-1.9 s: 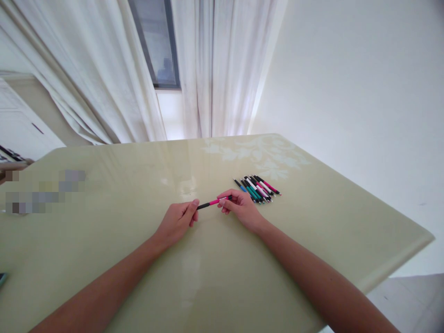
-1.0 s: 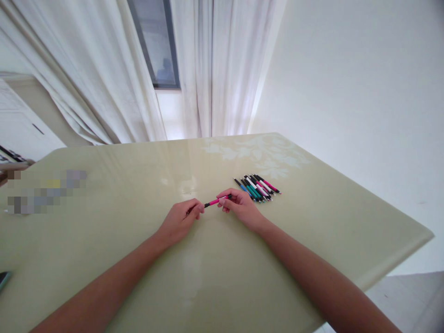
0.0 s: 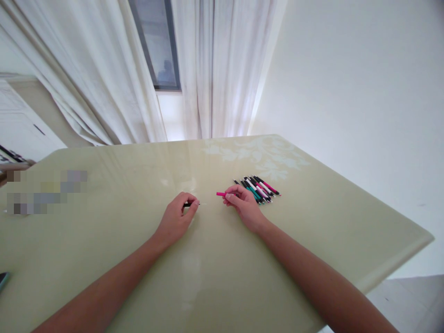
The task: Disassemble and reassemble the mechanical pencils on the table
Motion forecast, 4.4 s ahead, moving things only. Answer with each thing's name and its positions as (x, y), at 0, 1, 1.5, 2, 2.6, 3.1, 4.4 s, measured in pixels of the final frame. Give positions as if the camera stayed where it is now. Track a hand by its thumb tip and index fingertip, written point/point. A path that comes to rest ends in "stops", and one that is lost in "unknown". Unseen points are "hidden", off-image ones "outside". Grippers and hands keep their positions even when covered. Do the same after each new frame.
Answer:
pink mechanical pencil: (224, 195) (225, 199) (225, 202) (222, 204) (220, 207) (217, 207) (215, 210)
black pencil grip and tip section: (187, 204) (194, 212) (195, 211) (194, 215) (198, 217) (201, 211) (191, 215)
left hand: (198, 200)/(197, 205) (209, 212)/(199, 216) (206, 210)/(202, 210) (202, 207)/(207, 205) (197, 212)/(208, 211) (205, 210)/(208, 210) (205, 213)/(208, 214)
right hand: (225, 195)/(226, 194) (227, 202)/(221, 201) (227, 205)/(222, 204) (223, 207)/(218, 207) (221, 209)/(216, 209) (218, 209)/(213, 208) (218, 210)/(210, 212)

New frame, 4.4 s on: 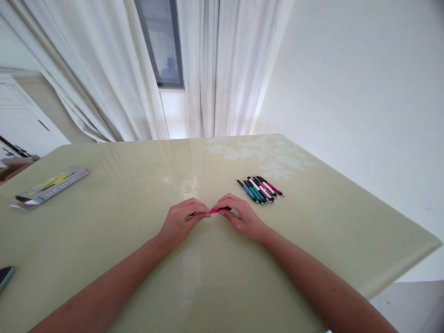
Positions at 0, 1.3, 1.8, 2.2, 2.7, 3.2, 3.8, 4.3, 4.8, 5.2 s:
pink mechanical pencil: (218, 210) hidden (227, 194) (227, 194) (227, 194) (227, 194) (227, 194) (225, 198) (219, 202) (216, 205)
black pencil grip and tip section: (194, 215) (194, 209) (173, 199) (181, 202) (191, 204) (187, 207) (199, 217) (192, 200) (195, 205) (197, 207)
thin dark refill: hidden (203, 211) (211, 203) (210, 201) (209, 214) (215, 204) (211, 214) (203, 199) (206, 203) hidden
left hand: (208, 213)/(211, 214) (196, 210)/(198, 213) (176, 200)/(181, 205) (191, 201)/(192, 204) (188, 204)/(191, 206) (186, 210)/(192, 210) (202, 218)/(215, 214) (198, 201)/(205, 198) (200, 205)/(209, 203) (202, 208)/(211, 205)
right hand: (221, 210)/(213, 212) (217, 210)/(218, 204) (222, 205)/(220, 207) (222, 205)/(219, 208) (221, 215)/(218, 217) (226, 208)/(224, 210) (222, 206)/(219, 207) (228, 199)/(219, 198) (225, 204)/(214, 202) (222, 207)/(212, 205)

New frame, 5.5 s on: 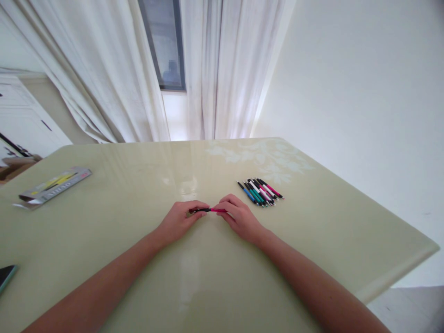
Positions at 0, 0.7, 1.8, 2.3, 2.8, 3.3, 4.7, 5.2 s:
pink mechanical pencil: (217, 210) (215, 213) (215, 212) (215, 211) (216, 210) (216, 208) (261, 178) hidden
black pencil grip and tip section: (201, 210) (205, 210) (208, 209) (209, 210) (209, 208) (208, 206) (257, 173) hidden
left hand: (207, 212)/(211, 211) (208, 214)/(210, 209) (204, 208)/(205, 207) (204, 208)/(203, 211) (203, 206)/(203, 213) (203, 205)/(204, 208) (200, 200)/(202, 206) (201, 201)/(203, 207)
right hand: (219, 211)/(213, 211) (213, 215)/(215, 217) (215, 211)/(217, 215) (215, 211)/(218, 216) (215, 210)/(218, 214) (216, 208)/(216, 213) (258, 177)/(261, 183) (245, 191)/(262, 178)

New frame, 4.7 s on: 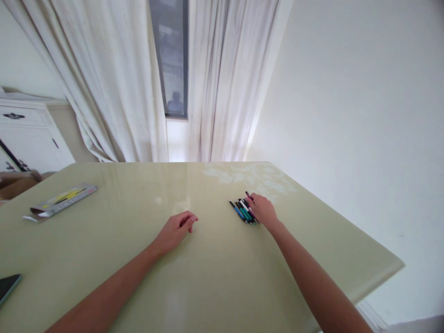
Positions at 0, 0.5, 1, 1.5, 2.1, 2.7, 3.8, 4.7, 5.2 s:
bunch of colorful mechanical pencils: (243, 210) (244, 208) (240, 210) (245, 197) (249, 202) (243, 205) (227, 233) (154, 220) (129, 216)
left hand: (196, 217)/(197, 223) (196, 218)/(198, 224) (197, 220)/(197, 226) (196, 218)/(195, 224) (195, 219)/(193, 226) (196, 218)/(192, 227) (229, 218)/(230, 215) unknown
right hand: (248, 197)/(250, 202) (237, 210)/(252, 198) (240, 215)/(240, 209) (236, 202)/(236, 192) (233, 202)/(236, 201) (227, 206)/(232, 207) (211, 244)/(208, 232) (216, 225)/(214, 218) (216, 226)/(214, 219)

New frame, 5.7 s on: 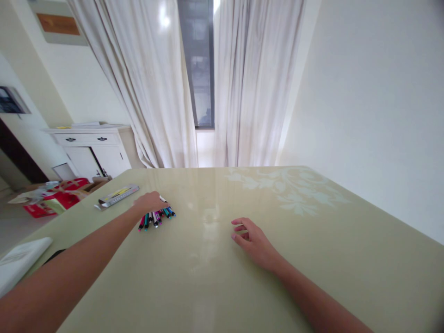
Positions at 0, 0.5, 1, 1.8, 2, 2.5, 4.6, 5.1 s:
teal mechanical pencil: hidden hidden hidden (241, 219) (242, 218) (251, 220) (246, 224) (246, 224)
black pencil grip and tip section: hidden hidden hidden (255, 214) (257, 213) (242, 215) (235, 222) (235, 222)
right hand: (235, 234)/(233, 226) (234, 235)/(233, 226) (233, 236)/(232, 226) (248, 212)/(242, 213) (248, 213)/(244, 212) (245, 217)/(242, 225) (247, 219)/(245, 230) (246, 219)/(244, 230)

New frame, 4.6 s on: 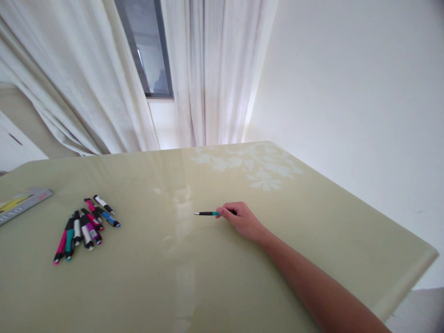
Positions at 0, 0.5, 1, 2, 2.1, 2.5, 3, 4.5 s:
teal mechanical pencil: (217, 214) (217, 214) (215, 212) (211, 219) stops
right hand: (218, 209)/(217, 219) (218, 209)/(216, 219) (216, 212)/(214, 218) (213, 215)/(211, 225) stops

